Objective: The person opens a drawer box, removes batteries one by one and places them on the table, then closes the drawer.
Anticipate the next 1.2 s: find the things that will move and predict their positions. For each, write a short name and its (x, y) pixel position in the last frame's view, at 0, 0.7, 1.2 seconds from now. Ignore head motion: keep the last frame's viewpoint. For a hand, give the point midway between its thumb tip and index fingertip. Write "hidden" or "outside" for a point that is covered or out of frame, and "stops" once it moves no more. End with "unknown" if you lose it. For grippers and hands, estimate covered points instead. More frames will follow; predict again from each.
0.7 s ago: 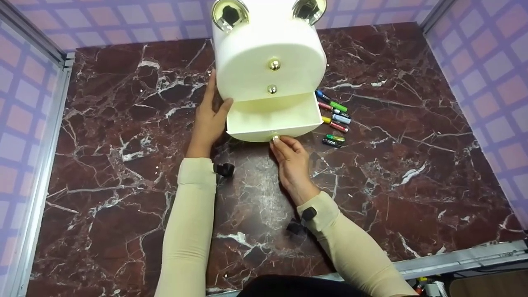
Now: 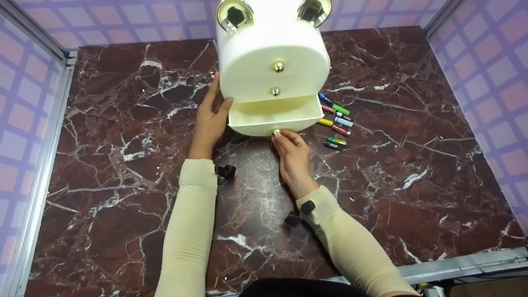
cream drawer with gold knob: (276, 120) (274, 110) (273, 106)
right hand: (275, 129) (273, 114) (272, 109)

